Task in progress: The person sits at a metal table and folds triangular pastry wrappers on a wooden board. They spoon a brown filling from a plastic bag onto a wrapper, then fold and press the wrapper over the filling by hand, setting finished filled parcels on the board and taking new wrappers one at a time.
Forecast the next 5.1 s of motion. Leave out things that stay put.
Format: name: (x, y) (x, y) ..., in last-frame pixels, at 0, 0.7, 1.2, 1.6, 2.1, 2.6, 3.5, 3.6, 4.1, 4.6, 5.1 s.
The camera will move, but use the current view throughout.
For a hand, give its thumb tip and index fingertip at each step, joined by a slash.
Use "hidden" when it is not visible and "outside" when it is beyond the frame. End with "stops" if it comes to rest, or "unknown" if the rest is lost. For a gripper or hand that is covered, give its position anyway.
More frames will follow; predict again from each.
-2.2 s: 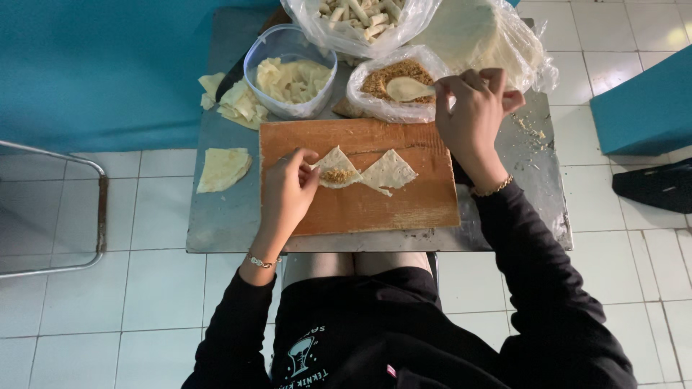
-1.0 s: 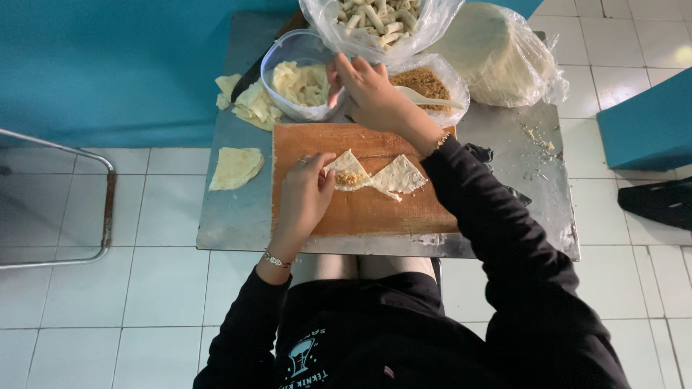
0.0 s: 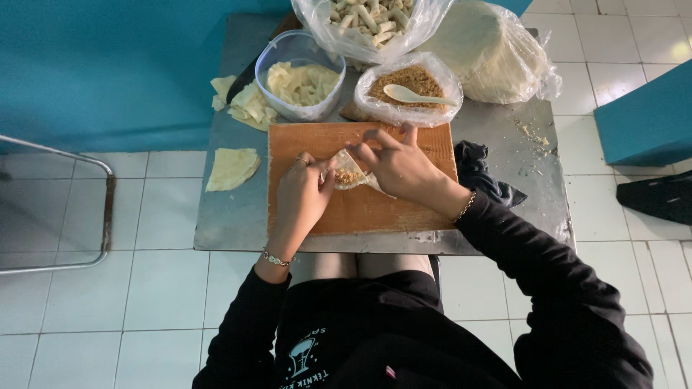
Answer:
left hand: (332, 172)/(332, 163) (331, 172)/(331, 165) (329, 172)/(326, 169) (327, 172)/(326, 164) (327, 171)/(330, 157) (339, 173)/(343, 161) (328, 184)/(352, 169) (324, 183)/(350, 167) (335, 178)/(338, 168) stops
right hand: (367, 166)/(349, 141) (374, 170)/(356, 152) (379, 169)/(364, 146) (374, 172)/(366, 159) (365, 186)/(371, 178) (363, 182)/(372, 178) (354, 174)/(357, 172) (353, 173)/(353, 169) (348, 202)/(347, 175) (349, 188)/(346, 177) (347, 181)/(348, 174)

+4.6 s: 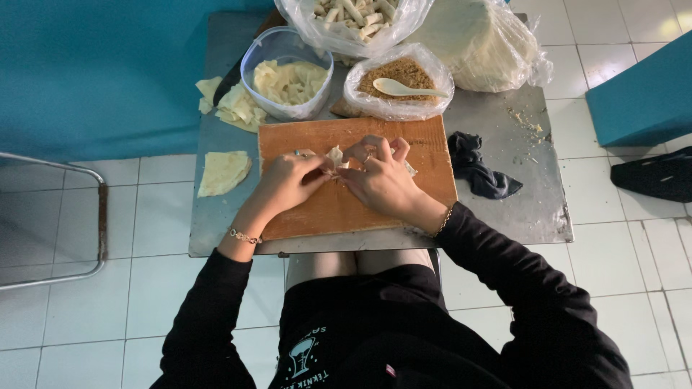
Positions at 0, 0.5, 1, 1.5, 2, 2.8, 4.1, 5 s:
left hand: (329, 176)/(329, 165) (327, 174)/(330, 169) (328, 175)/(329, 167) (325, 183)/(328, 173) (325, 165)/(326, 160) (326, 175)/(326, 168) (322, 164)/(328, 158) (330, 157)/(323, 151)
right hand: (344, 184)/(340, 173) (342, 177)/(342, 171) (344, 175)/(340, 168) (340, 184)/(344, 172) (336, 174)/(345, 162) (343, 173)/(340, 166) (335, 171)/(335, 159) (341, 163)/(331, 155)

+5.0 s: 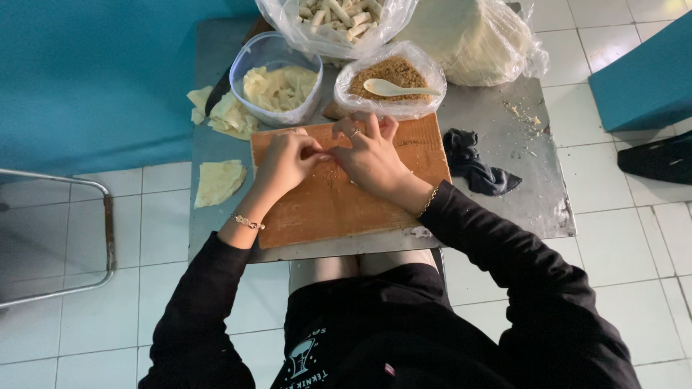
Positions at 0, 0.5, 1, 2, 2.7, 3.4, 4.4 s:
white plastic spoon: (398, 90) (398, 90) (398, 90) (398, 90) (408, 71) (413, 74) (365, 166)
triangular pastry wrapper: (404, 169) (404, 169) (404, 169) (388, 170) (356, 174) (349, 177) (348, 180)
left hand: (327, 158)/(320, 153) (323, 154)/(320, 149) (317, 150)/(320, 143) (370, 181)/(364, 178) (338, 180)/(335, 171) (330, 180)/(326, 169) (326, 185)/(316, 167)
right hand: (340, 163)/(329, 157) (344, 161)/(331, 152) (341, 154)/(330, 138) (410, 77)/(416, 71) (422, 74)/(427, 69) (423, 66)/(423, 64) (382, 163)/(377, 159)

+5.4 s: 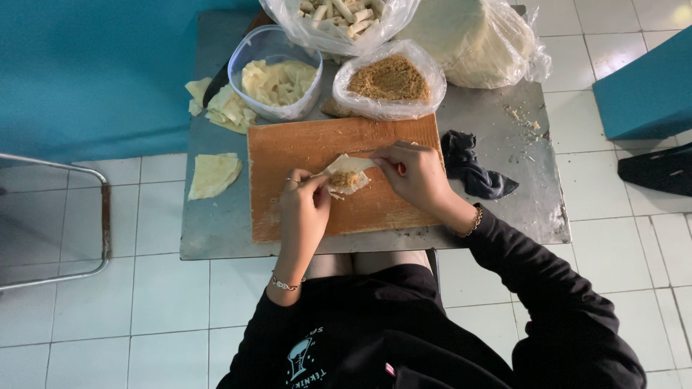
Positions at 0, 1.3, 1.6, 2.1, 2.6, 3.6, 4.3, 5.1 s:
white plastic spoon: (367, 163) (406, 89) stops
left hand: (324, 188)/(327, 176) (333, 173)/(329, 168) (335, 175)/(331, 168) (335, 174)/(331, 167) (334, 172)/(330, 167) (333, 173)/(331, 167) (330, 172)/(328, 166) (339, 173)/(337, 166)
right hand: (378, 162)/(375, 155) (309, 80)/(293, 62) (314, 78)/(296, 61) (314, 77)/(299, 64) (307, 89)/(288, 66) (294, 87)/(282, 74) (357, 125)/(345, 107) (373, 168)/(354, 144)

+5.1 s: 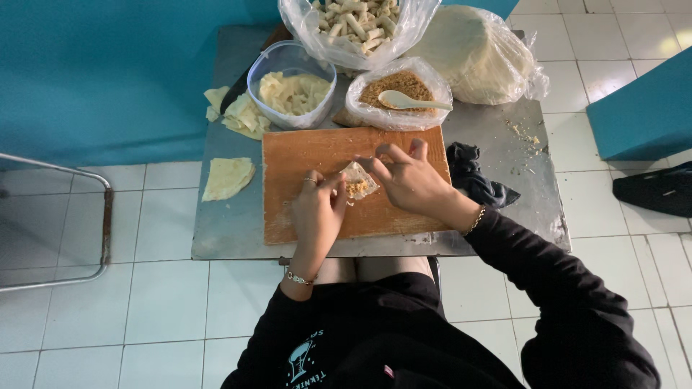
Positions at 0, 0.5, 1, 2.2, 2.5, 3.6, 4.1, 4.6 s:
right hand: (377, 179)/(360, 155) (390, 186)/(361, 165) (380, 180)/(370, 168) (377, 195)/(382, 185) (372, 189)/(375, 180) (366, 206)/(360, 188) (364, 196)/(362, 188) (361, 185)/(362, 176)

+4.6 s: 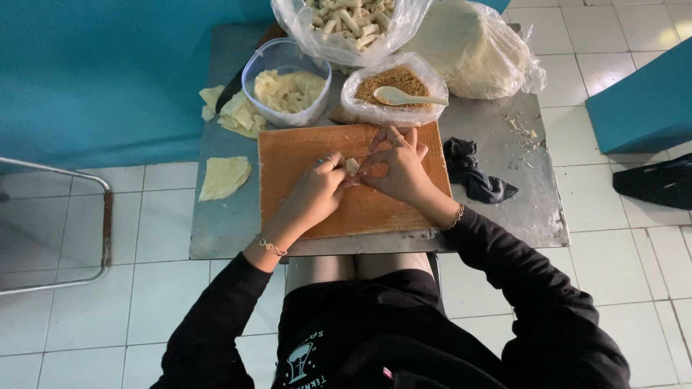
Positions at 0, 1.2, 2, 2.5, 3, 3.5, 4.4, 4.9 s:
left hand: (348, 185)/(345, 181) (342, 186)/(347, 175) (345, 167)/(345, 165) (336, 180)/(353, 169) (349, 169)/(343, 164) (352, 172)/(348, 167) (339, 167)/(342, 158) (342, 162)/(347, 142)
right hand: (359, 183)/(360, 173) (355, 181)/(354, 161) (355, 177)/(358, 154) (359, 172)/(359, 154) (356, 173)/(357, 139) (361, 166)/(359, 142) (359, 176)/(355, 157) (363, 163)/(358, 153)

